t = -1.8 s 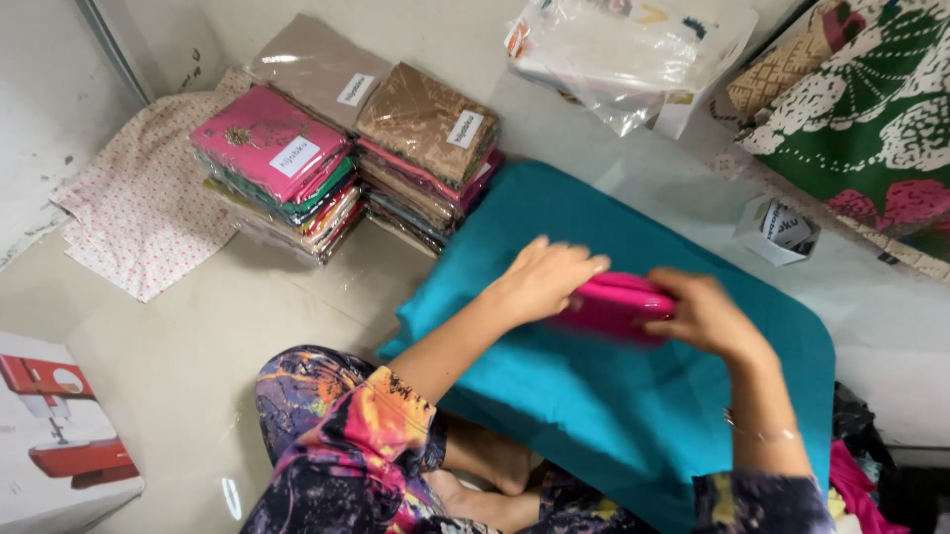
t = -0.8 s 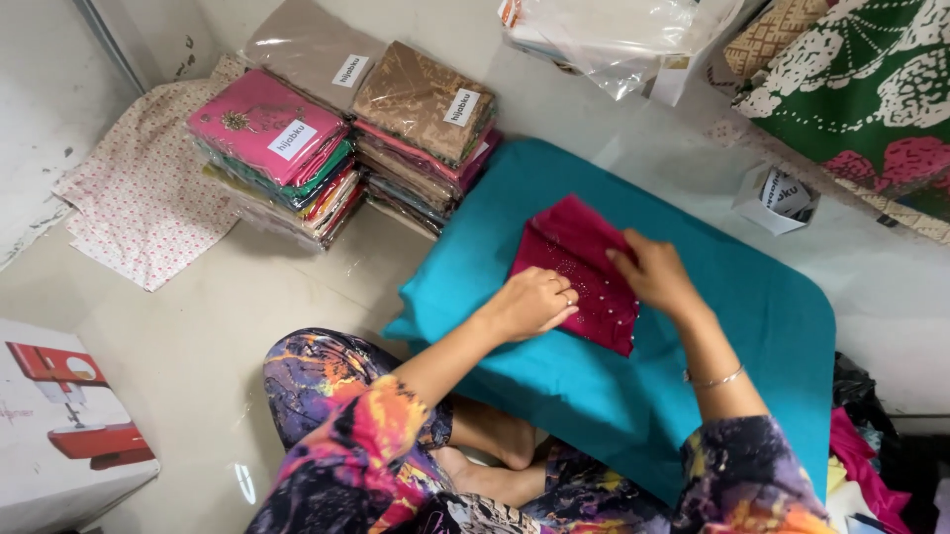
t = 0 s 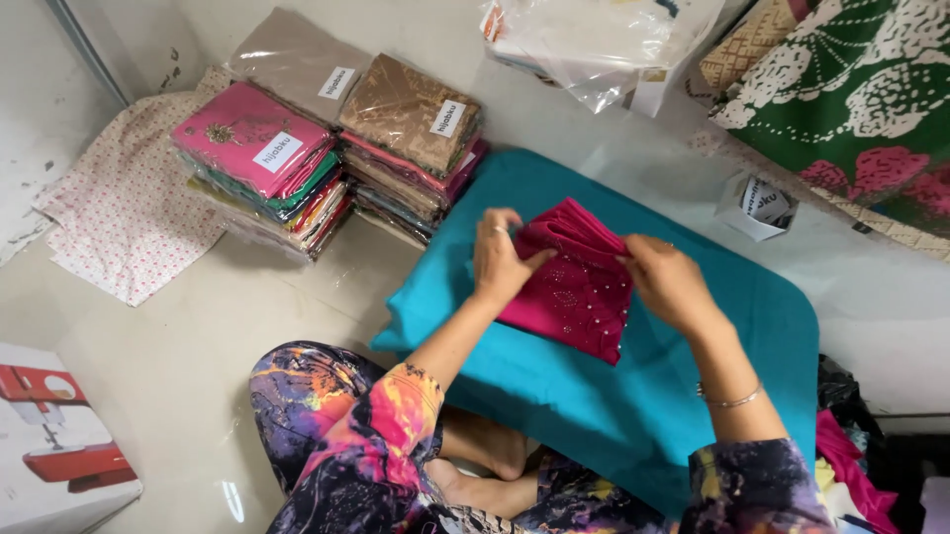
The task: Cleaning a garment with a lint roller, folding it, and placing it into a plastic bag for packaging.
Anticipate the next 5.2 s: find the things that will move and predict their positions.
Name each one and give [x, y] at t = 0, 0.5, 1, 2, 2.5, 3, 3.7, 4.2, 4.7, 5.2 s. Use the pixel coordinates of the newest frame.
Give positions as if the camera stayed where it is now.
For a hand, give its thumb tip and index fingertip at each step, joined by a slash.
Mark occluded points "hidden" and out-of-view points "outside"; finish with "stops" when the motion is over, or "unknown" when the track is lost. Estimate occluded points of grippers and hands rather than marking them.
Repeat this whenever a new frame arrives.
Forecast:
magenta scarf with rhinestones: [573, 282] [643, 212] [570, 343] [565, 346] [562, 345] [568, 339] [569, 352] [566, 346] [568, 339] [574, 303]
left hand: [558, 257]/[529, 218] [644, 158]/[649, 141] [492, 391]/[513, 389] [531, 251]/[522, 241] [530, 258]/[531, 252] [521, 318]/[530, 296] [522, 313]/[526, 301] [537, 325]/[542, 303] [560, 373]/[567, 342] [529, 344]/[519, 348]
right hand: [628, 262]/[627, 258] [747, 212]/[753, 199] [615, 433]/[602, 411] [634, 290]/[632, 293] [615, 340]/[641, 301] [607, 412]/[601, 385] [748, 361]/[781, 306] [602, 452]/[588, 419] [605, 433]/[601, 413] [634, 328]/[626, 327]

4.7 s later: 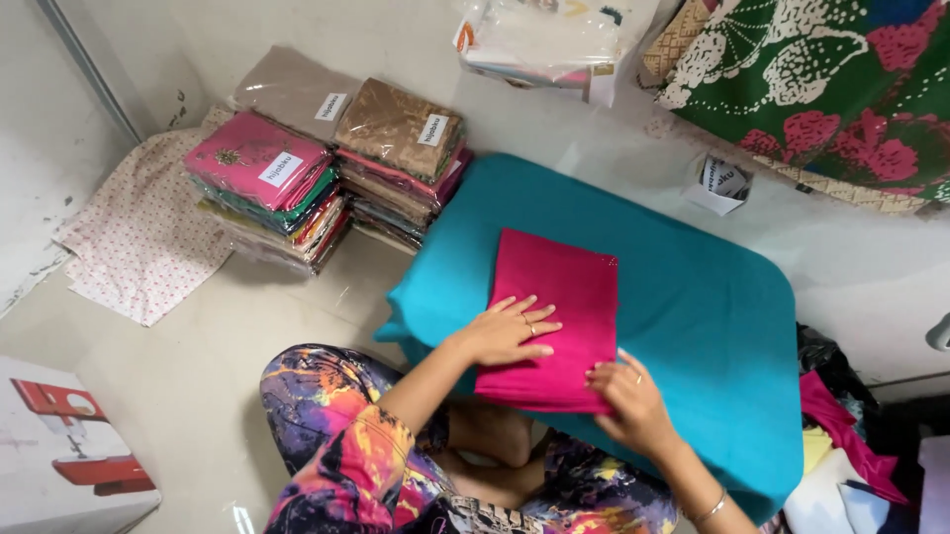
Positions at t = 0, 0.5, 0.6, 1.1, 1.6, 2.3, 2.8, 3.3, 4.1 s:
magenta scarf with rhinestones: [554, 317] [556, 282] [553, 302] [553, 321] [547, 324] [554, 303] [558, 283] [554, 276] [571, 287]
left hand: [548, 348]/[554, 323] [517, 323]/[508, 327] [496, 338]/[511, 337] [479, 352]/[538, 356] [476, 359]/[534, 360] [489, 337]/[513, 326] [543, 265]/[525, 273] [514, 243]/[502, 244] [558, 126]/[568, 69]
right hand: [594, 402]/[588, 381] [612, 299]/[605, 301] [613, 330]/[602, 323] [597, 259]/[602, 243] [548, 276]/[553, 245] [603, 349]/[577, 332] [606, 285]/[601, 295] [596, 254]/[604, 266] [622, 269]/[637, 260]

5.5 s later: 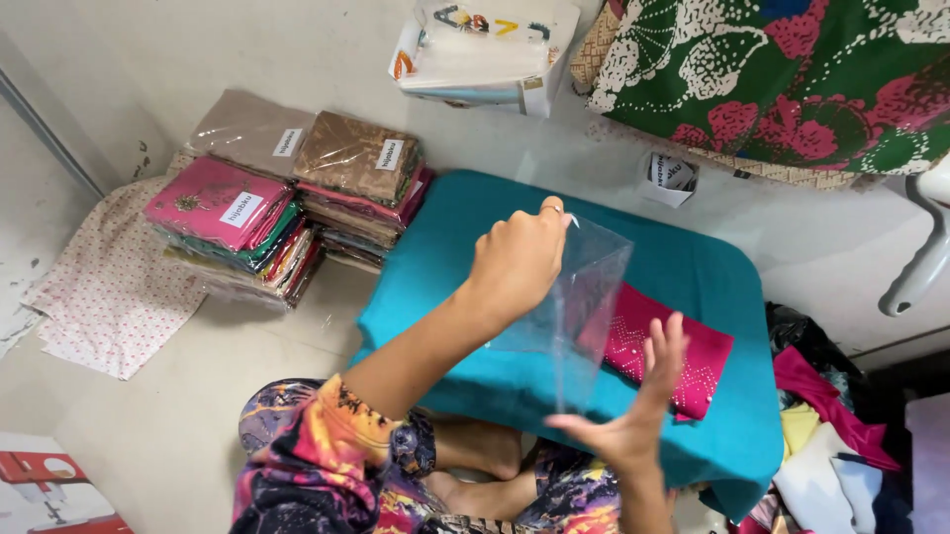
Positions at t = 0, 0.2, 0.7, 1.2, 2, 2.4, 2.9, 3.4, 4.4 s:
magenta scarf with rhinestones: [656, 347] [656, 347] [656, 347] [656, 347] [640, 348] [644, 350] [648, 347] [650, 370] [604, 363]
clear plastic bag: [561, 309] [546, 316] [518, 314] [490, 290] [439, 220] [463, 249] [488, 272] [476, 274] [476, 274]
left hand: [565, 223]/[545, 222] [551, 233]/[537, 237] [487, 225]/[477, 221] [525, 361]/[525, 330] [428, 250]/[422, 249] [472, 318]/[470, 324] [529, 318]/[542, 323] [628, 374]/[590, 309] [567, 327]/[577, 312]
right hand: [562, 412]/[672, 330] [552, 367]/[641, 332] [594, 345]/[629, 321] [553, 342]/[577, 329] [644, 332]/[661, 313] [646, 333]/[663, 322] [664, 336]/[669, 316] [666, 359]/[667, 337] [643, 361]/[632, 318]

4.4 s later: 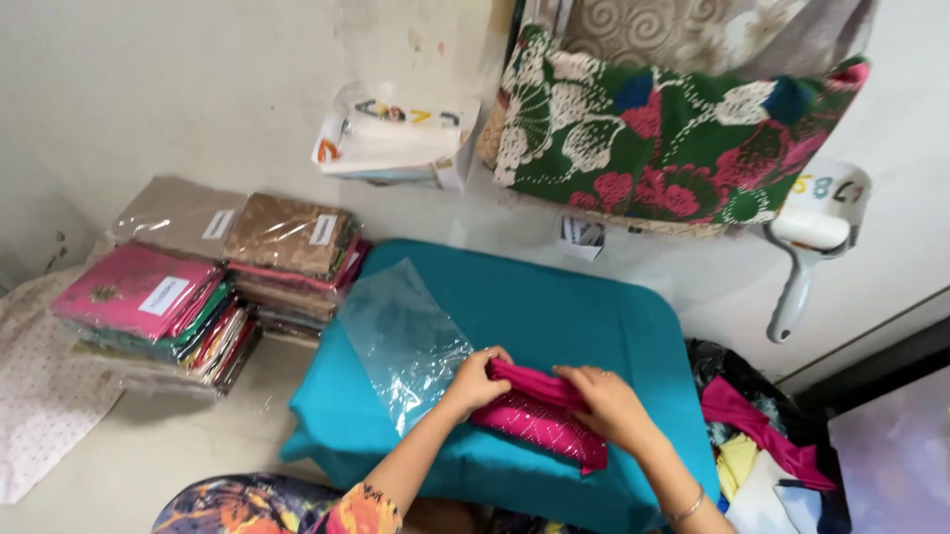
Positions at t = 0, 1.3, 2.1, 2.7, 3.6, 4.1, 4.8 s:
magenta scarf with rhinestones: [539, 415] [540, 406] [659, 247] [558, 433] [559, 449] [562, 450] [555, 430]
clear plastic bag: [405, 341] [411, 358] [433, 356] [454, 337] [480, 340] [475, 335] [477, 330]
left hand: [502, 384]/[511, 368] [411, 408]/[403, 391] [441, 401]/[446, 387] [476, 398]/[485, 393] [477, 395]/[498, 380] [489, 398]/[520, 370] [503, 403]/[529, 375]
right hand: [575, 409]/[558, 368] [534, 444]/[541, 410] [672, 263]/[662, 241] [566, 424]/[552, 425] [562, 441]/[552, 445] [562, 445]/[570, 451] [555, 434]/[568, 430]

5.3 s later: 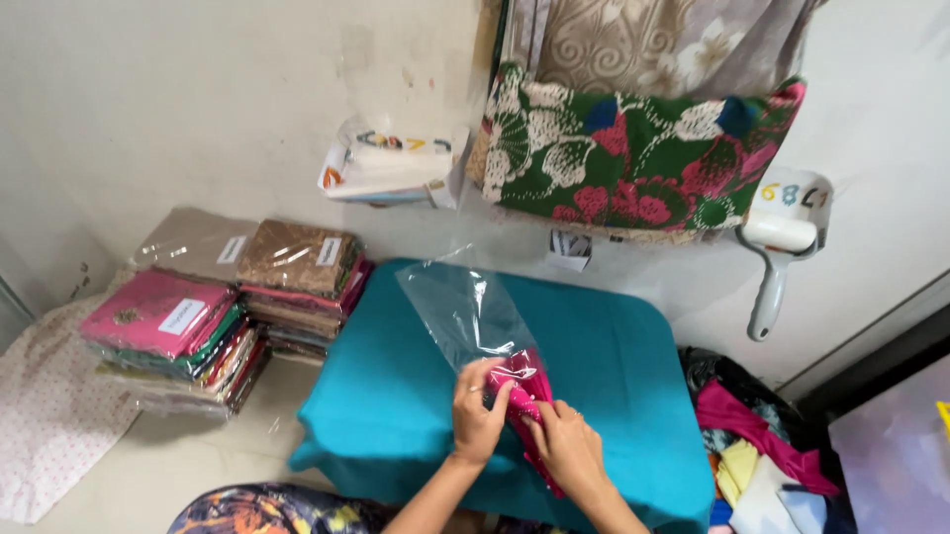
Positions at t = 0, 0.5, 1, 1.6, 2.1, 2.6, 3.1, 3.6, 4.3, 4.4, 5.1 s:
magenta scarf with rhinestones: [531, 412] [534, 396] [526, 399] [523, 408] [532, 407] [526, 400] [514, 395] [500, 396] [455, 379] [455, 380] [450, 370]
clear plastic bag: [472, 329] [497, 339] [492, 347] [492, 356] [505, 372] [500, 371] [493, 376] [485, 378] [445, 367] stops
left hand: [510, 385]/[501, 362] [525, 393]/[507, 371] [513, 373]/[529, 381] [510, 374]/[500, 385] [489, 364]/[506, 376] [511, 391]/[515, 393] [516, 415]/[513, 409] [499, 468]/[466, 426] [451, 452]/[415, 412] [445, 450]/[411, 411] [489, 415]/[488, 395]
right hand: [531, 420]/[537, 408] [538, 416]/[544, 399] [528, 421]/[536, 399] [574, 407]/[577, 395] [563, 436]/[565, 426] [561, 419]/[559, 423] [535, 424]/[540, 414] [525, 425]/[528, 420] [473, 404]/[483, 401] [465, 414]/[480, 405] [494, 391]/[499, 399]

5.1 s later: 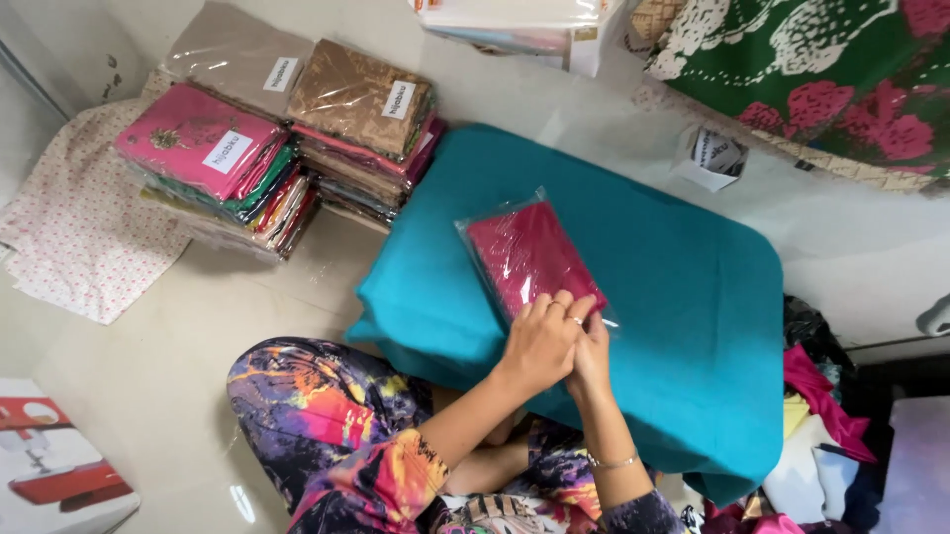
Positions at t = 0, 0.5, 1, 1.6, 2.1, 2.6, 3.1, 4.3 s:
magenta scarf with rhinestones: [533, 271] [545, 268] [560, 279] [563, 278] [560, 280] [540, 281] [498, 256] [519, 265]
clear plastic bag: [531, 270] [547, 274] [562, 294] [560, 301] [559, 310] [537, 302] [520, 279] [531, 279]
left hand: [576, 337]/[579, 315] [620, 324]/[607, 331] [539, 365]/[547, 350] [517, 350]/[513, 331] [504, 346]/[502, 333] [506, 287]/[504, 306] [614, 315]/[590, 270] [566, 387]/[569, 379]
right hand: [576, 304]/[576, 311] [595, 316]/[586, 315] [603, 323]/[598, 309] [572, 361]/[570, 338] [540, 270]/[553, 234] [576, 241]/[572, 221] [717, 150]/[726, 143] [750, 183]/[756, 180]

